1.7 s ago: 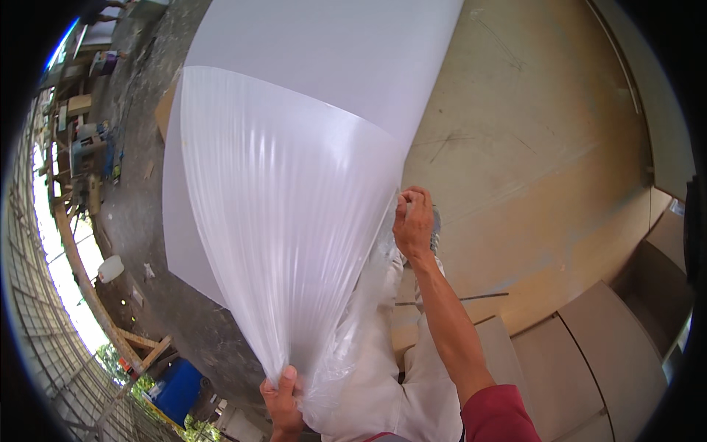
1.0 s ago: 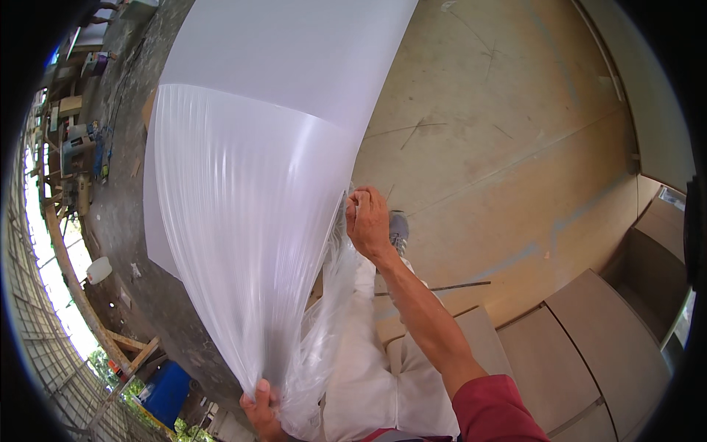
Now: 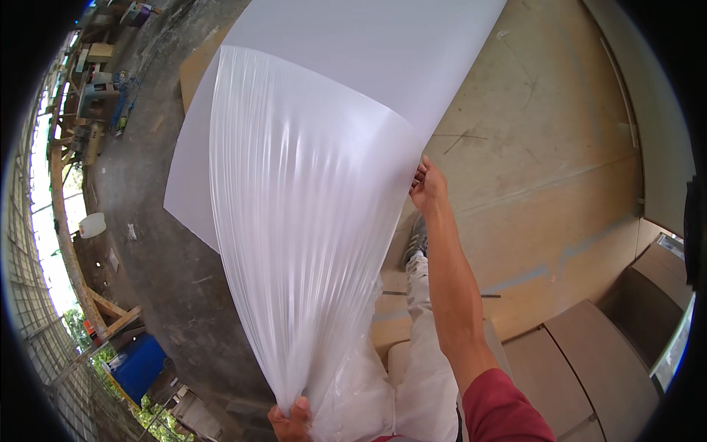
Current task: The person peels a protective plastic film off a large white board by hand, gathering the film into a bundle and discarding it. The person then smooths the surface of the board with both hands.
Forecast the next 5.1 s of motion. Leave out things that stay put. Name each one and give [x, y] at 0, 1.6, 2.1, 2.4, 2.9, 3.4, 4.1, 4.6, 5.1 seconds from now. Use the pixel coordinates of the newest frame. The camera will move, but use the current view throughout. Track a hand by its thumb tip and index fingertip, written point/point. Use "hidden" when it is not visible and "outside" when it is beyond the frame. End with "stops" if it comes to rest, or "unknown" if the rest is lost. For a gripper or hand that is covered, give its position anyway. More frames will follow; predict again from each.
clear plastic protective film: [309, 221] [271, 258] [266, 269] [260, 266] [255, 274] [255, 277] [272, 248] [284, 242] [267, 245]
left hand: [298, 399]/[301, 411] [254, 410]/[242, 407] [249, 410]/[240, 404] [245, 405]/[237, 398] [242, 402]/[237, 393] [250, 412]/[248, 402] [231, 350]/[255, 340] [270, 260]/[285, 262] [262, 276]/[273, 266]
right hand: [424, 157]/[411, 160] [384, 243]/[369, 255] [359, 278]/[348, 291] [347, 287]/[334, 300] [327, 305]/[316, 315] [295, 282]/[293, 273] [262, 308]/[249, 313] [262, 305]/[255, 301] [256, 317]/[250, 311]

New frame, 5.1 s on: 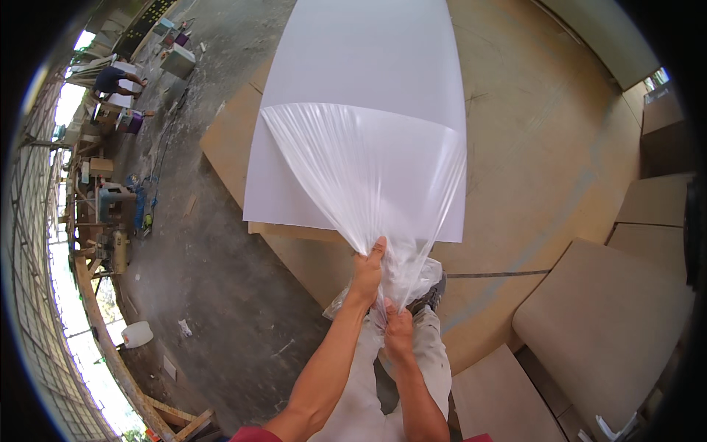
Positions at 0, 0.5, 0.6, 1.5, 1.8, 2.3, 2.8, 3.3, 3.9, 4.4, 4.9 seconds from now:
clear plastic protective film: [376, 204] [382, 218] [377, 222] [368, 261] [369, 271] [359, 305] [353, 328] [354, 341] [344, 362] [340, 372] [333, 381]
left hand: [383, 238]/[385, 233] [375, 272]/[378, 268] [373, 280]/[374, 273] [360, 349]/[357, 337] [359, 368]/[354, 352] [337, 378]/[341, 362] [332, 379]/[342, 369] [332, 388]/[343, 380] [328, 401]/[341, 392] [328, 411]/[342, 400] [322, 418]/[338, 410]
right hand: [387, 299]/[375, 302] [382, 330]/[369, 335] [380, 337]/[366, 344] [366, 403]/[360, 412] [363, 417]/[353, 419] [346, 415]/[335, 414] [341, 413]/[336, 408] [340, 421]/[336, 418] [339, 433]/[340, 429] [339, 434]/[335, 430] [334, 438]/[332, 434]

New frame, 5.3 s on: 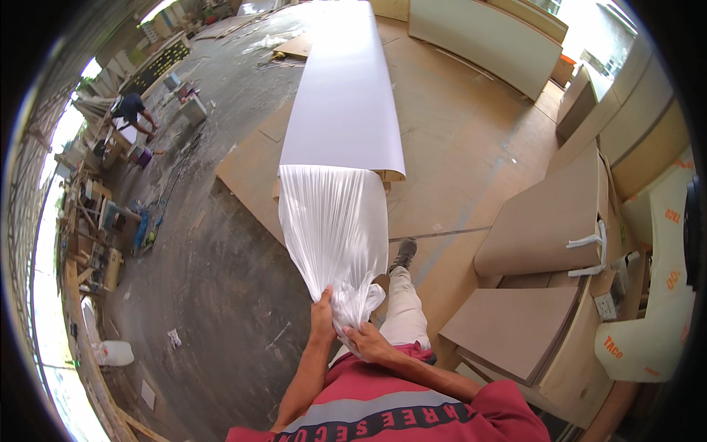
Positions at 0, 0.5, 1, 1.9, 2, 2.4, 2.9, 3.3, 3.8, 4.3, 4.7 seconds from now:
clear plastic protective film: [337, 238] [316, 253] [289, 269] [207, 352] [202, 363] [193, 332] [183, 325] [148, 297] [143, 238] [162, 182] [146, 165]
left hand: [328, 287]/[341, 288] [309, 299]/[319, 297] [266, 314]/[269, 316] [205, 386]/[197, 360] [207, 389]/[201, 369] [194, 398]/[192, 393] [178, 342]/[186, 333] [131, 305]/[133, 311] [153, 249]/[136, 238] [134, 202]/[136, 198] [141, 172]/[150, 169]
right hand: [344, 330]/[341, 336] [330, 344]/[335, 355] [350, 323]/[348, 316] [224, 368]/[199, 333] [216, 371]/[195, 347] [190, 328]/[188, 314] [193, 322]/[190, 316] [184, 280]/[181, 274] [146, 253]/[147, 244] [167, 172]/[166, 175] [145, 173]/[150, 167]

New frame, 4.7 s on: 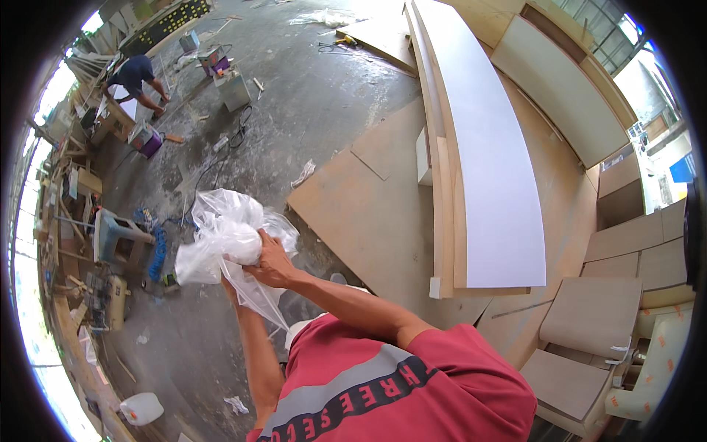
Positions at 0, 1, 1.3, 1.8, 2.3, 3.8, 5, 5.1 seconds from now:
clear plastic protective film: [230, 241] [309, 67] [333, 69] [326, 25] [327, 9] outside [342, 20] [342, 20]
left hand: [222, 259]/[235, 244] [308, 75]/[307, 67] [286, 41]/[290, 47] [325, 23]/[325, 26] [315, 14]/[324, 17] outside [261, 4]/[264, 6] [261, 2]/[264, 4]
right hand: [242, 267]/[243, 246] [301, 70]/[313, 72] [348, 55]/[349, 63] [331, 29]/[331, 25] [327, 2]/outside outside [336, 2]/[336, 4] [334, 7]/[335, 10]

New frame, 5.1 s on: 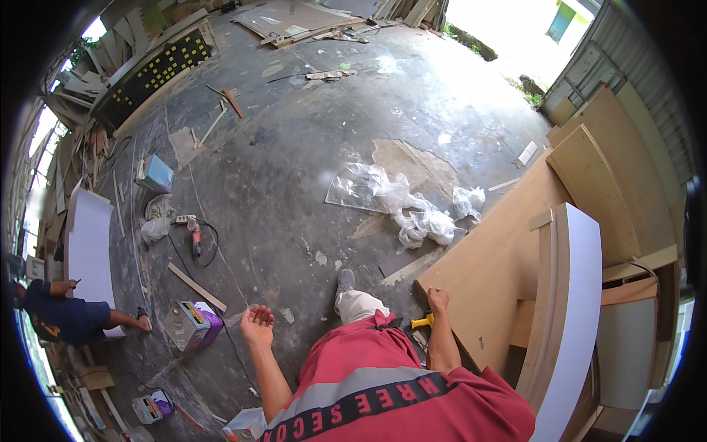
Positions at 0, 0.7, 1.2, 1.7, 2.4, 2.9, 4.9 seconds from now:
left hand: [246, 308]/[256, 306] [251, 244]/[256, 250] [274, 136]/[276, 140] [294, 186]/[293, 192] [327, 158]/[326, 160] [357, 187]/[351, 189] [562, 351]/[565, 329]
right hand: [429, 287]/[429, 294] [398, 225]/[400, 233] [397, 229]/[396, 237] [397, 240]/[397, 246] [361, 272]/[364, 275] [319, 298]/[314, 301] [526, 417]/[531, 423]

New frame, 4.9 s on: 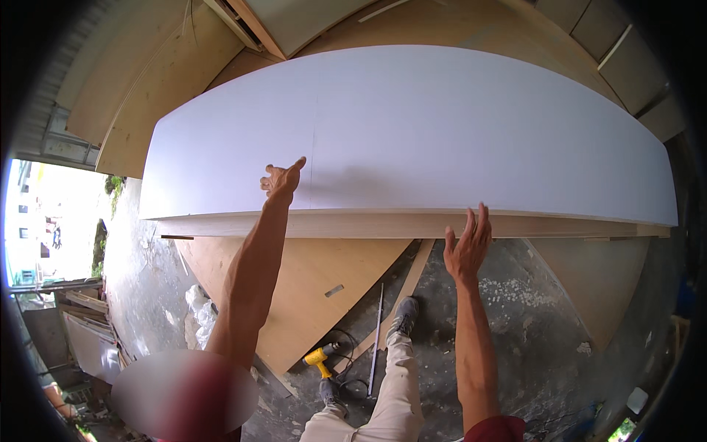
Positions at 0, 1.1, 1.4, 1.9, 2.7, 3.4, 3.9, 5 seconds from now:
left hand: [304, 163]/[267, 170] [318, 129]/[296, 115] [320, 119]/[294, 104] [299, 120]/[287, 113] stops
right hand: [452, 226]/[472, 206] [437, 184]/[460, 162] [448, 184]/[468, 165] [336, 132]/[344, 133] [340, 126]/[344, 128] [334, 127]/[340, 128] [338, 122]/[344, 120] [347, 139]/[332, 129]

